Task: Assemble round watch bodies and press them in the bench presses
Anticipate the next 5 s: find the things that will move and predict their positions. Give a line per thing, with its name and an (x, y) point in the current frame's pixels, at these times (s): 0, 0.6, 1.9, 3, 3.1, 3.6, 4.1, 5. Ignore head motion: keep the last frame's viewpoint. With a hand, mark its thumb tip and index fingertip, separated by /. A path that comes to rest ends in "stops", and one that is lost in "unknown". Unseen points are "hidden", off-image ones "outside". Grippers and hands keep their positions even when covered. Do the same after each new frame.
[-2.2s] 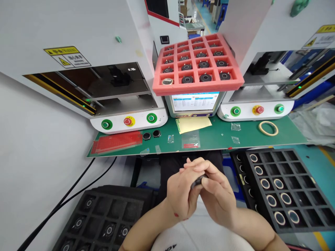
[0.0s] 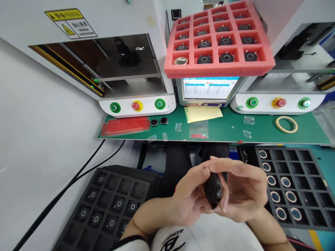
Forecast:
round black watch body: (213, 190) (218, 187) hidden (196, 128) stops
left hand: (209, 165)/(220, 185) (213, 170)/(220, 176) (201, 128)/(204, 126) (204, 130)/(206, 130) (204, 129)/(205, 131) (195, 134)/(194, 135) (200, 135)/(200, 137) (213, 136)/(211, 138)

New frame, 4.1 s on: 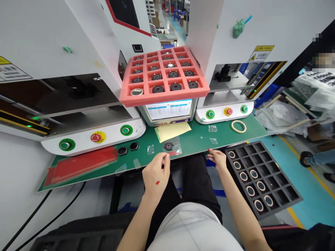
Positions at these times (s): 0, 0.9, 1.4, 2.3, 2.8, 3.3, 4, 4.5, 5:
round black watch body: outside outside outside outside (140, 196) (163, 204) (164, 208) (162, 210) (147, 194)
left hand: (167, 156)/(169, 157) (176, 155)/(175, 158) (148, 177)/(148, 179) outside (148, 198)/(148, 190) (168, 223)/(170, 187) (175, 221)/(169, 189) (174, 223)/(169, 193) (151, 203)/(163, 175)
right hand: (213, 145)/(212, 150) (174, 190)/(168, 195) (187, 184)/(186, 185) (180, 185)/(181, 183) (161, 189)/(167, 173) (170, 198)/(170, 166) (171, 214)/(176, 217) (170, 216)/(176, 218) (185, 184)/(186, 188)

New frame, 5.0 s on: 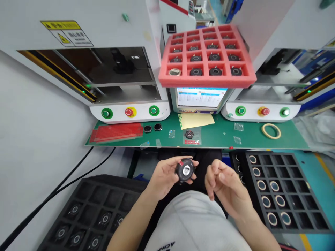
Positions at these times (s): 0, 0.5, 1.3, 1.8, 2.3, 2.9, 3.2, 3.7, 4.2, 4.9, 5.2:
left hand: (183, 179)/(192, 158) (185, 170)/(191, 176) (188, 184)/(199, 183) (190, 183)/(200, 183) (197, 194)/(206, 180) (199, 187)/(208, 182) (194, 179)/(203, 187) (196, 190)/(207, 198) (196, 188)/(206, 202) (196, 180)/(208, 196) (197, 180)/(204, 190)
right hand: (217, 172)/(215, 176) (224, 169)/(225, 178) (195, 185)/(191, 170) (196, 184)/(191, 173) (200, 189)/(199, 175) (205, 188)/(206, 173) (192, 208)/(210, 189) (195, 228)/(218, 209) (200, 228)/(217, 217) (198, 219)/(218, 193) (196, 215)/(213, 194)

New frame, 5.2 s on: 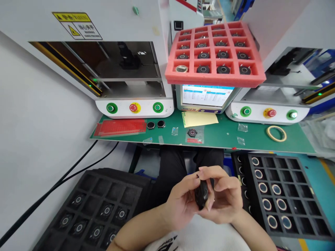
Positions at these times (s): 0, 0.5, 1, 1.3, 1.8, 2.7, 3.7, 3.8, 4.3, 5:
round black watch body: (202, 193) (201, 176) (217, 132) (212, 131) stops
left hand: (201, 178)/(207, 188) (200, 166)/(203, 176) (197, 137)/(196, 130) (195, 136)/(194, 130) (198, 134)/(195, 132) (196, 134)/(191, 129) (194, 134)/(192, 130) stops
right hand: (198, 213)/(217, 192) (195, 192)/(212, 182) (211, 134)/(218, 127) (208, 131)/(212, 126) (207, 129)/(210, 126) (207, 127)/(210, 125) (208, 129)/(211, 126) (208, 129)/(211, 127) (208, 129)/(211, 126) (208, 133)/(210, 129)

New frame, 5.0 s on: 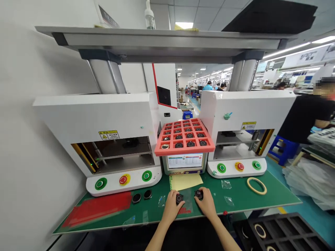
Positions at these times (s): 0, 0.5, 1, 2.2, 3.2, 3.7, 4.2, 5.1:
round black watch body: (179, 199) (178, 201) (180, 198) (186, 190) (188, 188) stops
round black watch body: (199, 195) (199, 193) (199, 193) (200, 187) stops
left hand: (183, 201)/(180, 197) (183, 201)/(181, 196) (181, 203)/(180, 193) (187, 184)/(186, 184) (149, 168)/(147, 167) (137, 145)/(134, 149) (135, 147)/(133, 146) (191, 190)/(188, 183)
right hand: (198, 196)/(198, 192) (212, 172)/(212, 172) (206, 193)/(206, 187) (201, 179)/(201, 179) (207, 179)/(207, 177) (226, 138)/(227, 138) (227, 135)/(227, 134) (197, 188)/(197, 181)

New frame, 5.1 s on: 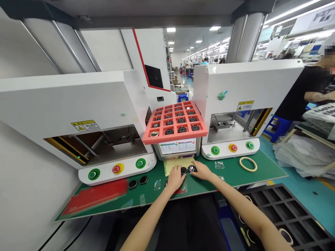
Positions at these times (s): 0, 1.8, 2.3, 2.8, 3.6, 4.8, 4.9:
round black watch body: (183, 170) hidden hidden hidden (123, 138) hidden hidden
round black watch body: (192, 169) (221, 141) (221, 123) (215, 124) (218, 124) hidden hidden
round black watch body: hidden (169, 184) (169, 184) (169, 184) (170, 184) (199, 220) (199, 221)
right hand: (191, 171)/(190, 165) (217, 143)/(218, 138) (219, 122)/(220, 121) (215, 124)/(215, 124) (180, 162)/(184, 164) (209, 217)/(210, 218) (210, 221)/(212, 221)

